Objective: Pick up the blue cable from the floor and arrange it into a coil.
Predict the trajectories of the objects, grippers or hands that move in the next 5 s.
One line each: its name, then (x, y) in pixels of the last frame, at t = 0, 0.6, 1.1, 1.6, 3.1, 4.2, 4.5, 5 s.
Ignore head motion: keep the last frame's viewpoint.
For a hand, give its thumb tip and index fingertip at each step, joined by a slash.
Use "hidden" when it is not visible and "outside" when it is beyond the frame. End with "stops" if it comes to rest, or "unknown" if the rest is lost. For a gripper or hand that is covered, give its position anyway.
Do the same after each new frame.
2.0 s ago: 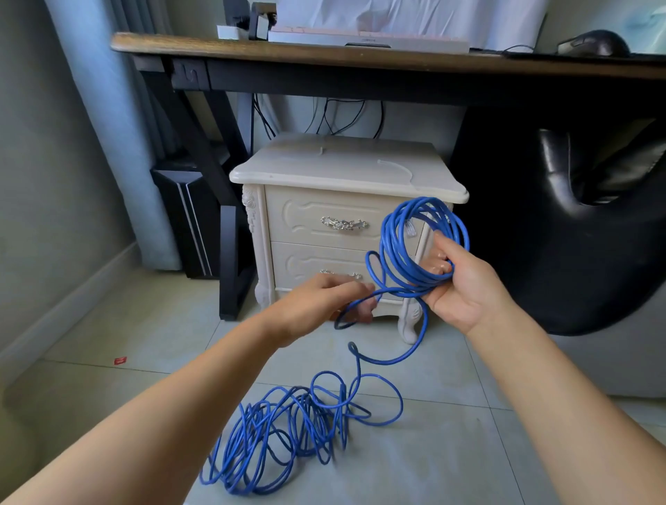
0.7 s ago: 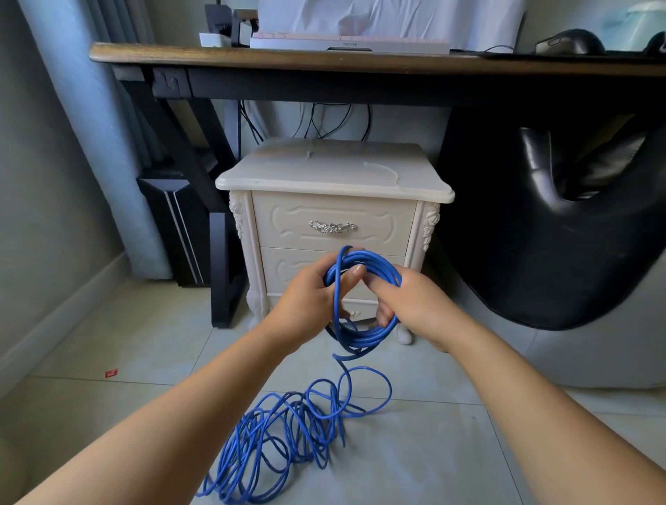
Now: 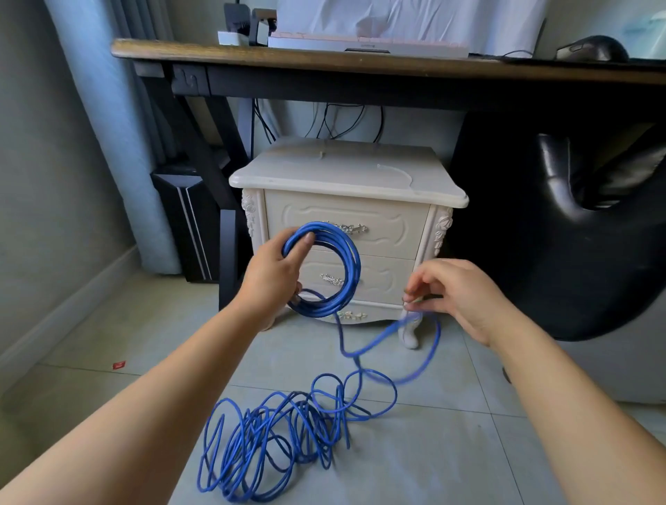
blue network cable: (323, 308) (363, 314) (352, 366) (356, 359) (361, 362) (362, 345) (361, 345) (360, 321)
left hand: (311, 234)/(319, 235) (355, 249)/(363, 245) (382, 272)/(370, 277) (373, 261)/(351, 292) (381, 273)/(352, 295) (378, 285)/(361, 281) (372, 278)/(358, 288) (337, 246)/(342, 274)
right hand: (416, 276)/(404, 282) (374, 255)/(378, 268) (352, 289)/(361, 297) (356, 286)/(371, 244) (349, 296)/(371, 270) (372, 283)/(370, 274) (367, 286)/(369, 267) (368, 273)/(373, 268)

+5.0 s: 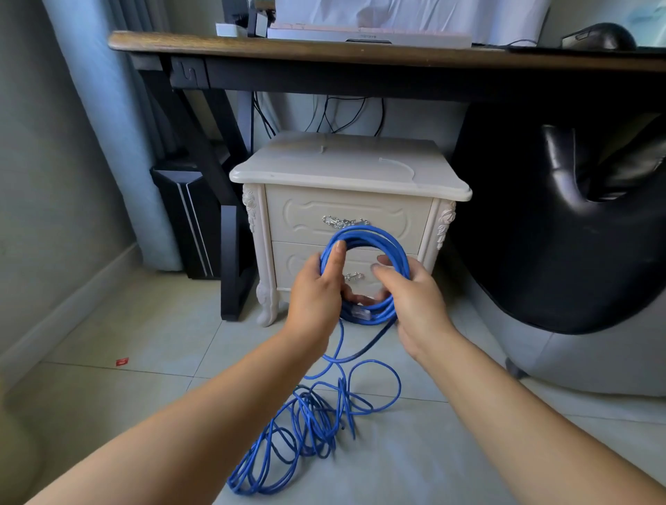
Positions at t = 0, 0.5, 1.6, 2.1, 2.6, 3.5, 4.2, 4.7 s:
blue network cable: (364, 315) (364, 336) (363, 312) (368, 328) (359, 316) (354, 335) (334, 311) (365, 314)
left hand: (341, 241)/(346, 269) (379, 270)/(369, 268) (353, 249)/(358, 275) (356, 282)/(368, 250) (336, 251)/(338, 260) (354, 286)/(356, 266) (311, 246)/(322, 245) (359, 266)/(355, 266)
right hand: (372, 267)/(377, 263) (378, 276)/(370, 269) (395, 272)/(393, 263) (390, 273)/(379, 264) (362, 275)/(364, 268) (372, 280)/(380, 287) (335, 295)/(345, 276) (392, 270)/(384, 268)

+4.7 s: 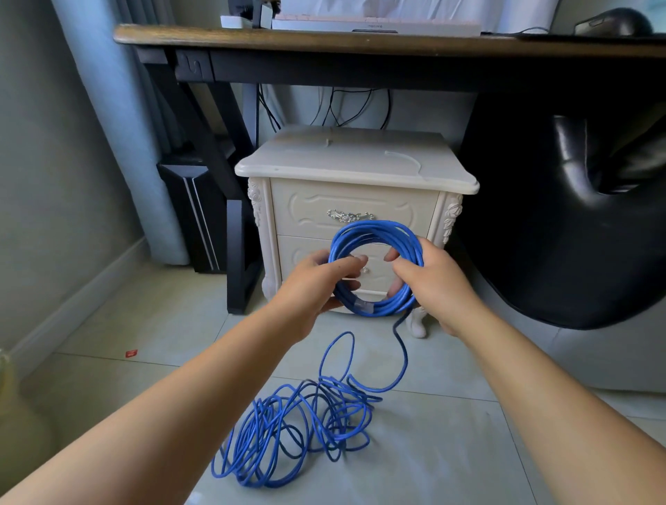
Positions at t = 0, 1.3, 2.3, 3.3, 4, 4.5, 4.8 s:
blue network cable: (369, 307) (356, 310) (342, 317) (357, 305) (352, 336) (325, 315) (334, 307)
left hand: (364, 259)/(360, 259) (332, 261)/(340, 254) (326, 249)/(339, 250) (347, 260)/(348, 270) (347, 298)/(352, 243) (310, 253)/(320, 253) (316, 255)/(323, 253)
right hand: (397, 263)/(389, 260) (358, 280)/(369, 265) (349, 298)/(357, 278) (376, 259)/(386, 260) (365, 287)/(356, 282) (326, 302)/(340, 276) (343, 280)/(351, 270)

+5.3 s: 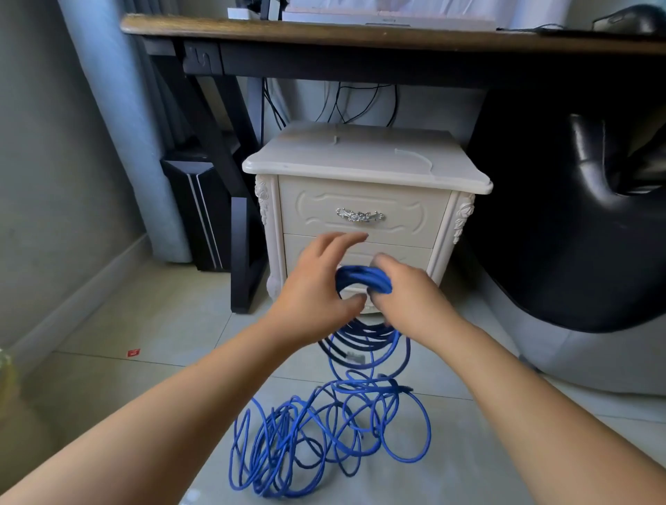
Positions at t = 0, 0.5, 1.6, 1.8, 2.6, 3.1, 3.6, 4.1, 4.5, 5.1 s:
blue network cable: (360, 335) (366, 337) (378, 318) (372, 344) (380, 308) (411, 277) (443, 263) (472, 251) (467, 251) (444, 258)
left hand: (357, 293)/(366, 234) (350, 276)/(370, 266) (378, 262)/(366, 228) (370, 278)/(379, 234) (372, 240)/(371, 248) (380, 320)/(372, 286) (362, 338)/(364, 315) (363, 275)/(331, 290) (361, 275)/(347, 305) (349, 300)/(366, 278)
right hand: (372, 287)/(373, 281) (361, 289)/(374, 267) (405, 269)/(393, 253) (389, 282)/(370, 269) (393, 263)/(401, 262) (428, 241)/(441, 249) (456, 239)/(470, 242) (479, 237)/(487, 225) (470, 238)/(480, 224) (457, 243)/(477, 244)

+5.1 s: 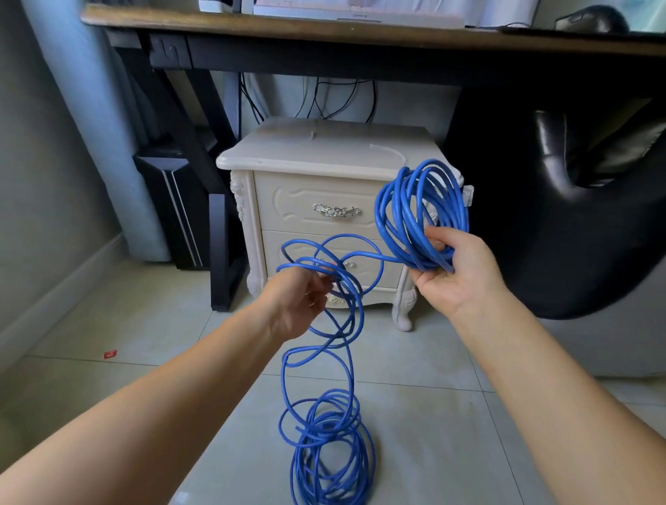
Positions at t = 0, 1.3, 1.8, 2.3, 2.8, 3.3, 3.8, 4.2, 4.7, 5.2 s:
blue network cable: (411, 250) (367, 276) (378, 272) (355, 303) (339, 325) (328, 334) (342, 323) (333, 319) (329, 324) (342, 344)
left hand: (321, 294)/(338, 272) (358, 292)/(381, 284) (342, 266)/(350, 257) (353, 274)/(365, 269) (341, 261)/(337, 282) (309, 277)/(317, 278) (340, 266)/(331, 283) (333, 269)/(333, 277) (329, 272)/(331, 280) (323, 285)/(322, 295)
right hand: (423, 236)/(441, 235) (391, 238)/(403, 243) (408, 243)/(425, 245) (402, 268)/(398, 264) (364, 273)/(387, 244) (312, 299)/(323, 291) (353, 270)/(353, 282) (344, 258)/(355, 260) (341, 267)/(350, 267) (395, 249)/(401, 254)

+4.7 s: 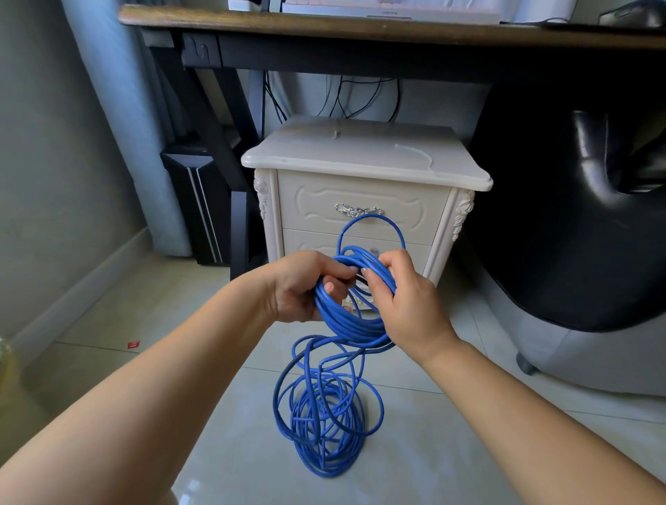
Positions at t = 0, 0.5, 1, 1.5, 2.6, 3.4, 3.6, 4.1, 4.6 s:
blue network cable: (354, 327) (366, 348) (347, 327) (355, 312) (363, 333) (390, 312) (405, 324) (385, 337) (373, 325)
left hand: (355, 274)/(356, 282) (350, 288)/(349, 298) (343, 265)/(343, 272) (336, 237)/(343, 249) (345, 264)/(361, 253) (361, 240)/(371, 238) (404, 265)/(397, 265) (367, 238)/(381, 233) (364, 248)/(364, 262)
right hand: (367, 270)/(376, 270) (421, 253)/(427, 258) (382, 245)/(362, 237) (384, 237)/(364, 222) (358, 275)/(371, 251) (391, 262)/(404, 253) (423, 252)/(425, 252) (379, 249)/(395, 229) (379, 279)/(388, 286)

